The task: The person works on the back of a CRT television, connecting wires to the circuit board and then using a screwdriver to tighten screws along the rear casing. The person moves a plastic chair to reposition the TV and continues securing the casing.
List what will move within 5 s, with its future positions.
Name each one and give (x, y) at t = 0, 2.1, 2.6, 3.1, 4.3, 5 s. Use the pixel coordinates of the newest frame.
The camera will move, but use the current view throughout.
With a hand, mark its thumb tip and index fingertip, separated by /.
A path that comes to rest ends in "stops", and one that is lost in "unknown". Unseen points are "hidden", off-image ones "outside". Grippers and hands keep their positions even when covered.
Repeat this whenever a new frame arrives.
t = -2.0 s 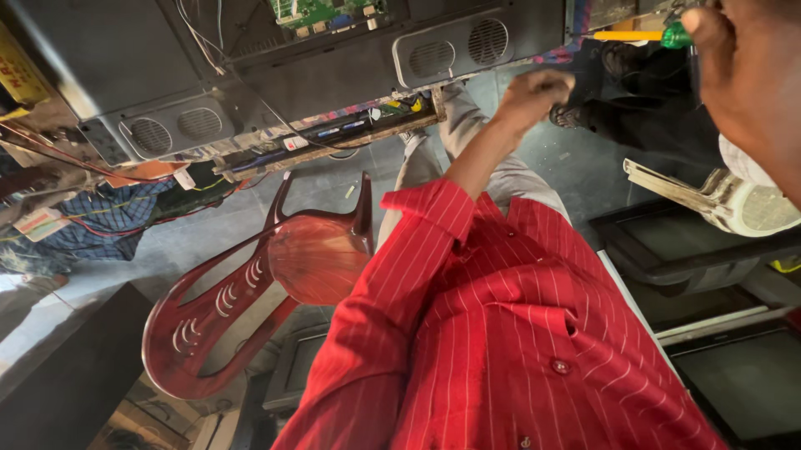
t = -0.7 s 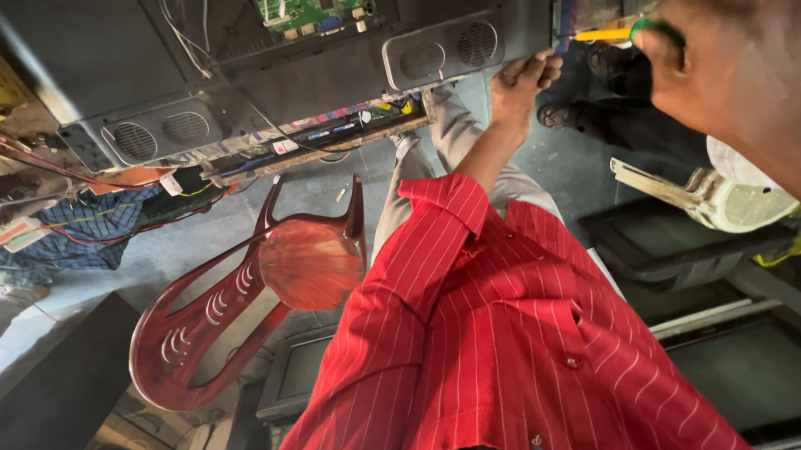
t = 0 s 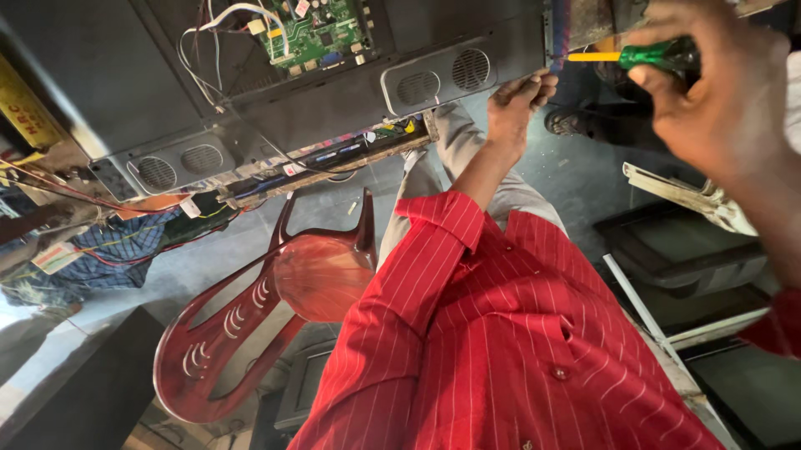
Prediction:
screwdriver with green handle and yellow shaft: (628, 56) outside outside outside outside (37, 130)
right hand: (645, 75)/(675, 52) outside outside outside outside (32, 134)/(36, 115)

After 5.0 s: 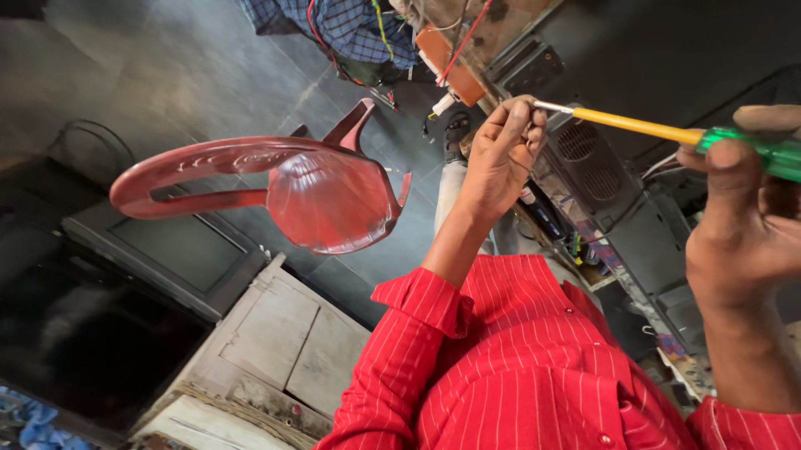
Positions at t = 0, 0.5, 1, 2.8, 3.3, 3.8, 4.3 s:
screwdriver with green handle and yellow shaft: (703, 140) (666, 113) (613, 105) (562, 57) (558, 57) (567, 52) (576, 50)
left hand: (516, 109)/(532, 104) (502, 101)/(520, 97) (493, 82)/(510, 82) (565, 76)/(566, 47) (571, 75)/(576, 54) (494, 39)/(492, 55) (494, 50)/(503, 56)
right hand: (729, 168)/(732, 149) (685, 132)/(699, 110) (617, 128)/(704, 85) (583, 84)/(582, 58) (572, 70)/(584, 74) (606, 54)/(594, 52) (614, 67)/(623, 67)

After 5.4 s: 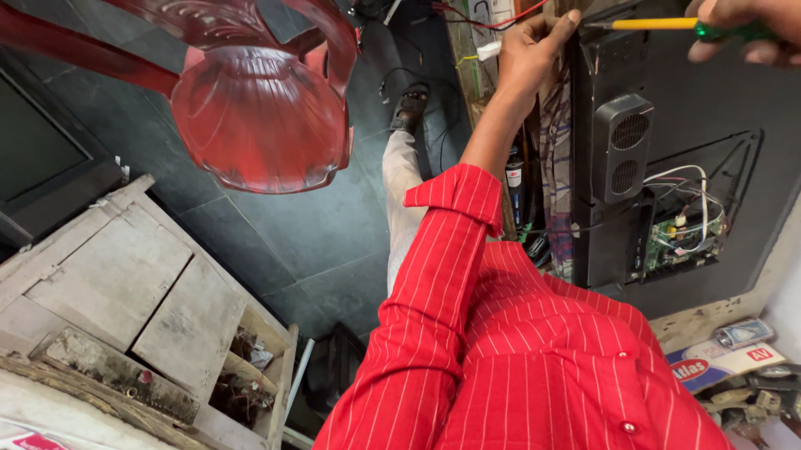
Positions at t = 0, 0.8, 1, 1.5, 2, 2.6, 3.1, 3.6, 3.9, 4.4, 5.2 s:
screwdriver with green handle and yellow shaft: (696, 25) (660, 27) (696, 26) (688, 28) (667, 32) (667, 36) (647, 44) (637, 39) (654, 41) (669, 48) (727, 143)
left hand: outside/(587, 11) outside/(582, 16) outside/(579, 17) outside/(580, 15) outside/(580, 21) (585, 0)/(579, 27) outside/(578, 29) (582, 5)/(574, 32) (583, 3)/(574, 31) (545, 39)/(563, 21) (617, 18)/(609, 47)
right hand: (684, 34)/(671, 3) (709, 69)/(671, 29) (691, 31)/(677, 16) (681, 58)/(671, 20) (676, 67)/(652, 39) (677, 64)/(643, 30) (695, 85)/(638, 47) (682, 72)/(652, 37) (668, 64)/(644, 28) (664, 37)/(658, 22) (735, 159)/(722, 127)

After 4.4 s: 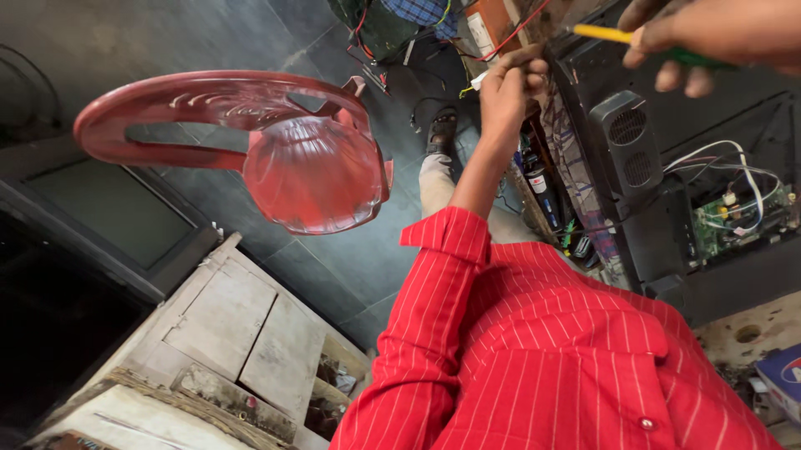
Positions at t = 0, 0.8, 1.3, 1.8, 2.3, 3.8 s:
screwdriver with green handle and yellow shaft: (645, 41) (733, 117) (732, 126) (748, 55) (732, 25) (711, 19)
left hand: (527, 59)/(542, 38) (587, 26)/(591, 50) (601, 36)/(605, 55) (633, 32)/(645, 32) (633, 24)/(651, 43) (642, 26)/(663, 29)
right hand: (632, 35)/(630, 19) (745, 132)/(725, 101) (746, 137)/(735, 113) (770, 83)/(776, 72) (757, 48)/(760, 41) (729, 36)/(728, 36)

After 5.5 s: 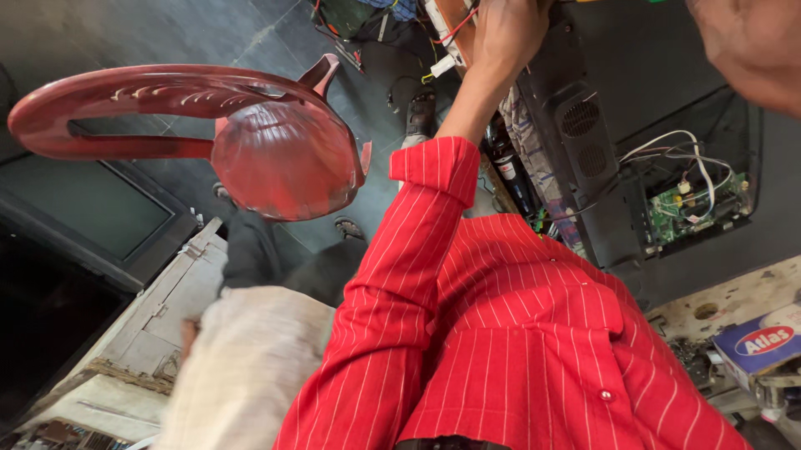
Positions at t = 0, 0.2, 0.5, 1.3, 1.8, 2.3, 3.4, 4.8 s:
screwdriver with green handle and yellow shaft: (651, 3) outside outside outside outside outside outside outside
right hand: (678, 33)/(678, 33) (666, 23)/(672, 24) (686, 19)/(685, 15) (665, 17)/(668, 4) (667, 22)/outside (662, 17)/(653, 3) (658, 33)/(632, 8) (638, 17)/outside

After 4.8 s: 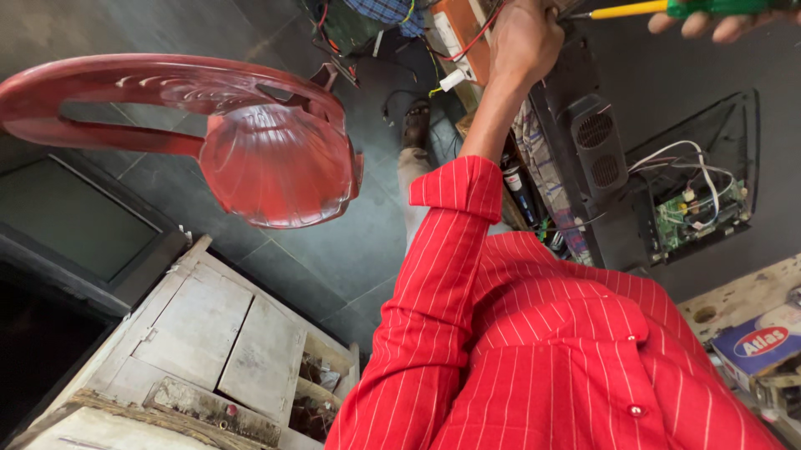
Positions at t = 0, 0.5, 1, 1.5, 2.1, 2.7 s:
screwdriver with green handle and yellow shaft: (671, 8) (629, 21) (682, 90) (744, 169) (714, 198) (685, 193)
right hand: (653, 35)/(642, 13) (632, 43)/(628, 27) unknown

